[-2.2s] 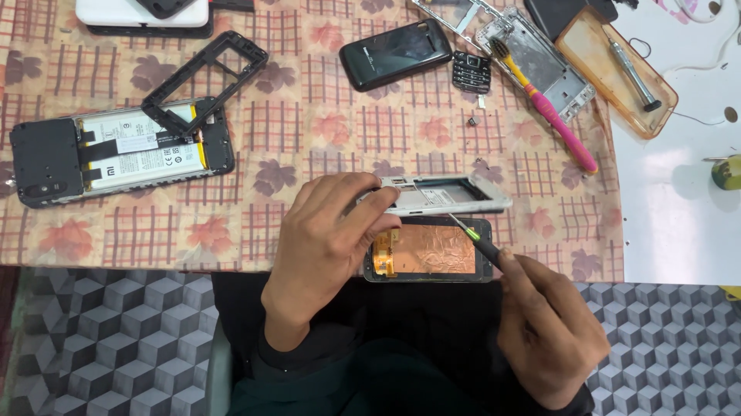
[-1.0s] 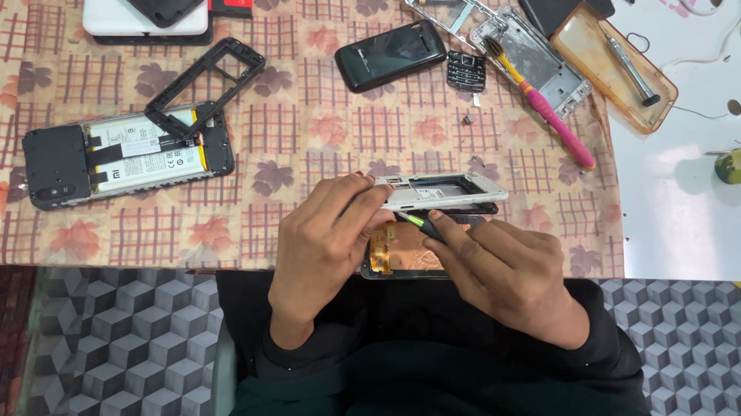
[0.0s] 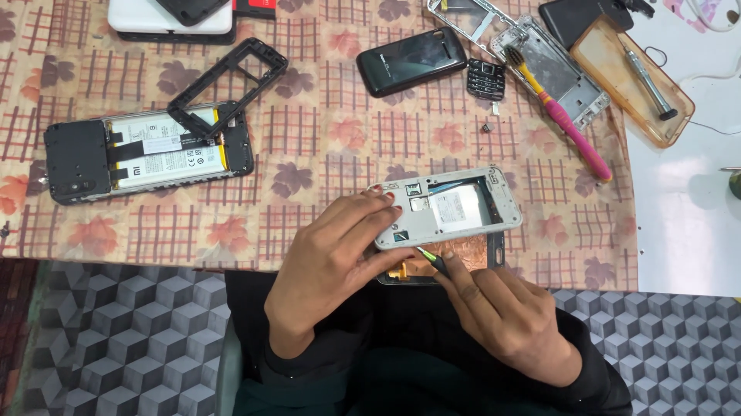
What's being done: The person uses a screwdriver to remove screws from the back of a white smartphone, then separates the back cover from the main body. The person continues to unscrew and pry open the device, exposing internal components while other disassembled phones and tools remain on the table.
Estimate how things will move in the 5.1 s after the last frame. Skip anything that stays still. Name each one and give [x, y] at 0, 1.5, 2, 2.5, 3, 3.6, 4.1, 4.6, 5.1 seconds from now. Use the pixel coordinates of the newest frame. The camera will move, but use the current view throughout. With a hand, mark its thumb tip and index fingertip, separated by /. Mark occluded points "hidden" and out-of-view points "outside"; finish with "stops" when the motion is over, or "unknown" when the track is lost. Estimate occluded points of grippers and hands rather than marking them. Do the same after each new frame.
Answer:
white smartphone body: [446, 208] [448, 198] [455, 202] [453, 203] [448, 203] [451, 205] [447, 203] [439, 185] [427, 183]
black and green screwdriver: [445, 269] [451, 254] [475, 232] [479, 204] [481, 206] [490, 217] [492, 179] [655, 132] [491, 254]
left hand: [410, 257]/[393, 211] [373, 225]/[394, 200] [392, 214]/[391, 194] [394, 214]/[391, 187] [388, 209]/[389, 174] [383, 215]/[385, 159] [387, 210]/[389, 158] [395, 211]/[377, 143] [389, 214]/[370, 148]
right hand: [443, 274]/[452, 251] [449, 266]/[456, 242] [469, 246]/[479, 220] [491, 218]/[483, 202] [489, 214]/[473, 201] [487, 219]/[479, 205] [508, 197]/[487, 169] [588, 173]/[578, 139] [492, 260]/[489, 235]

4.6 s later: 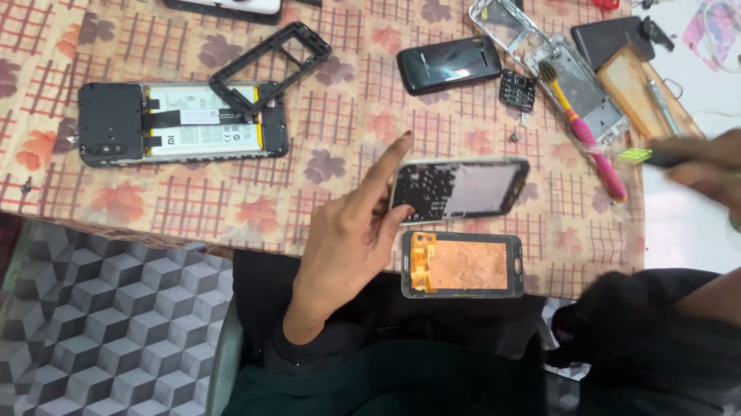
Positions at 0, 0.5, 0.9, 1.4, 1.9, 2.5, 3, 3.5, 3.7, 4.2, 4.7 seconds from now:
white smartphone body: [459, 190] [447, 187] [446, 188] [447, 189] [445, 188] [439, 204] [427, 197] [427, 190] [428, 189] [420, 193] [416, 183]
black and green screwdriver: [677, 158] [500, 262] [504, 262] [507, 265] [496, 255] [481, 258] [461, 256] [467, 253] [460, 256] [469, 250] [475, 239]
left hand: [411, 211]/[402, 141] [404, 213]/[394, 145] [404, 214]/[390, 145] [407, 219]/[389, 145] [416, 233]/[393, 156] [421, 237]/[388, 154] [429, 237]/[377, 156] [415, 228]/[380, 148] [414, 226]/[378, 149] [409, 231]/[371, 149] [405, 223]/[368, 149]
right hand: [607, 192]/[601, 158] [500, 268]/[501, 243] [503, 267]/[507, 243] [505, 268]/[509, 242] [497, 259]/[498, 234] [482, 268]/[479, 238] [458, 263]/[462, 236] [461, 261]/[464, 232] [454, 260]/[460, 233] [463, 256]/[461, 227] [466, 248]/[461, 218]

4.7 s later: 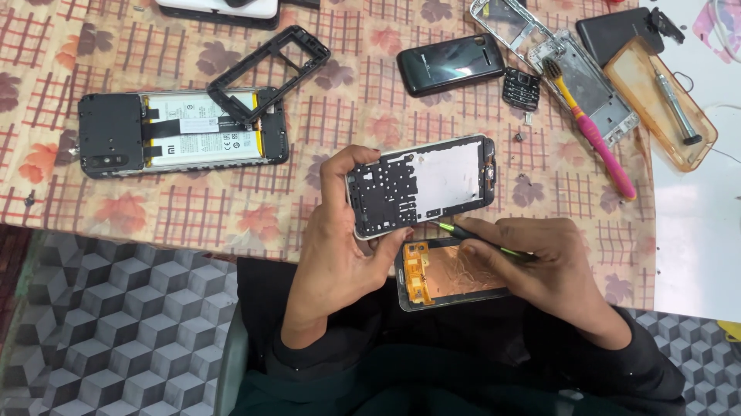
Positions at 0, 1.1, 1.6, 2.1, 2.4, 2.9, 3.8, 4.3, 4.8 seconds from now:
white smartphone body: [419, 185] [415, 187] [425, 195] [466, 200] [457, 223] [452, 208] [449, 211] [450, 208] [455, 208]
black and green screwdriver: [480, 240] [503, 150] [508, 149] [558, 171] [555, 192] [516, 190] [447, 203] [451, 215] [527, 209]
left hand: [409, 226]/[369, 152] [408, 224]/[367, 155] [426, 250]/[376, 157] [401, 232]/[412, 207] [396, 264]/[416, 200] [388, 208]/[395, 163] [423, 252]/[390, 174] [428, 253]/[396, 178] [428, 254]/[393, 181]
right hand: [471, 249]/[466, 218] [477, 177]/[481, 168] [491, 175]/[482, 162] [529, 185]/[524, 164] [555, 209]/[552, 176] [552, 179]/[540, 149] [455, 214]/[464, 179] [444, 216]/[463, 190] [556, 175]/[586, 164]

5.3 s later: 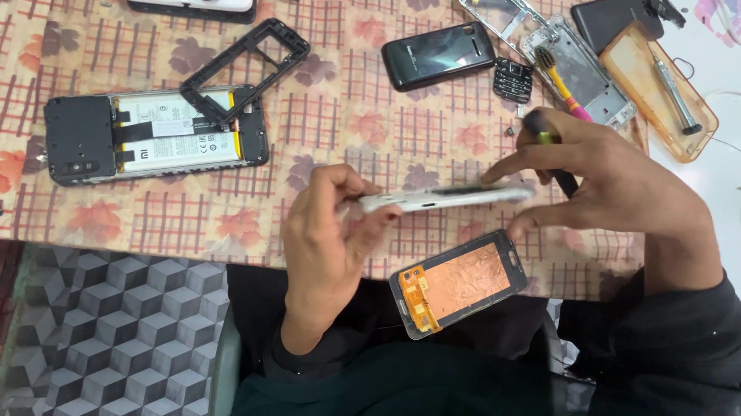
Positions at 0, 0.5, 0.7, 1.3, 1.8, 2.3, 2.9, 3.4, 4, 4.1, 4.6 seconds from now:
white smartphone body: [443, 199] [444, 182] [449, 187] [427, 193] [450, 178] [457, 172] [452, 204] [441, 209] [445, 210] [445, 208] [425, 149]
black and green screwdriver: [556, 162] [535, 156] [521, 167] [504, 182] [541, 175] [554, 158] [535, 187] [510, 177] [495, 163] [496, 160] [506, 137]
left hand: [398, 207]/[359, 185] [363, 219]/[369, 194] [367, 230]/[381, 195] [320, 211]/[352, 186] [348, 195]/[375, 189] [368, 210]/[417, 176] [429, 265]/[422, 205] [465, 324]/[414, 206] [472, 308]/[423, 216] [468, 287]/[420, 206] [442, 357]/[449, 319]
right hand: [517, 226]/[493, 175] [508, 155]/[494, 153] [511, 144]/[484, 150] [501, 176]/[466, 179] [531, 133]/[493, 155] [478, 156]/[507, 101] [441, 213]/[500, 123] [442, 211]/[477, 124] [443, 205]/[477, 143] [444, 199]/[484, 145] [456, 125]/[477, 108]

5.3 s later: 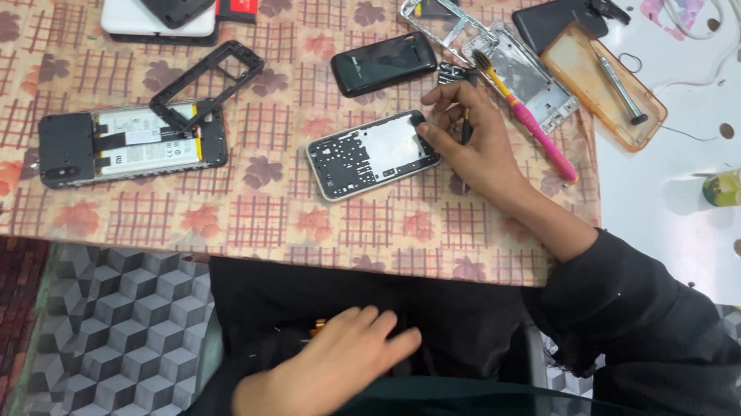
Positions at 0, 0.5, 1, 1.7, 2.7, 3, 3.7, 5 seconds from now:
white smartphone body: [374, 155] [378, 152] [378, 152] [304, 33] [309, 23] [311, 16] [317, 0] [309, 12]
black and green screwdriver: [467, 129] [458, 126] [452, 121] [454, 124] [341, 2] [345, 4] [352, 9] [479, 120]
copper-backed phone display: [353, 339] [336, 157] [369, 164] [304, 27] [310, 16] [314, 9] outside [316, 6]
black phone with exposed white battery: [133, 143] [133, 143] [133, 143] [133, 143] [133, 143] [133, 143] [158, 142] [316, 172]
left hand: [381, 348]/[408, 333] [380, 186]/[397, 154] [376, 188]/[393, 129] [333, 62]/outside outside/[457, 404] [443, 402]/[458, 386] [189, 177]/[132, 103] [337, 212]/[278, 146]
right hand: [423, 131]/[430, 104] [426, 124]/[416, 103] [431, 123]/[416, 103] [426, 132]/[417, 107] [324, 62]/outside unknown

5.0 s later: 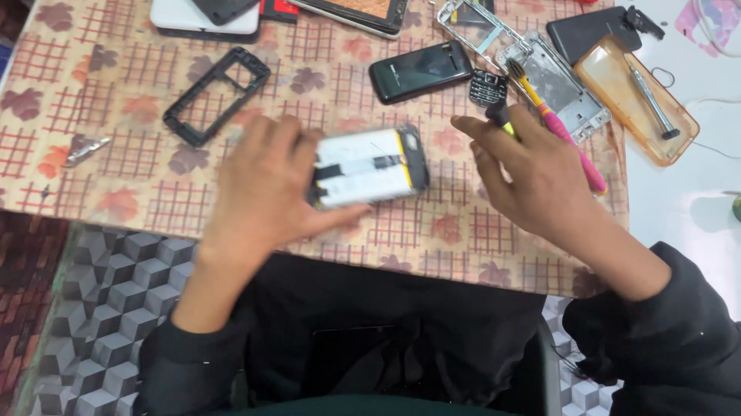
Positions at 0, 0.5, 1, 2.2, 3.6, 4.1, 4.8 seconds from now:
black and green screwdriver: [507, 127] [526, 124] [508, 149] [493, 152] [500, 153] [502, 143] [509, 111]
black phone with exposed white battery: [342, 171] [382, 199] [379, 215] stops
left hand: [359, 212]/[304, 144] [391, 235]/[391, 168] [398, 263]/[393, 188] [452, 270]/[448, 214] [451, 263]/[444, 217] [451, 266]/[444, 219] [456, 260]/[452, 199]
right hand: [475, 149]/[457, 123] [519, 131]/[525, 64] [497, 157]/[546, 109] [497, 161]/[535, 121] [496, 172]/[531, 122] [490, 164]/[531, 111] [504, 141]/[540, 64]

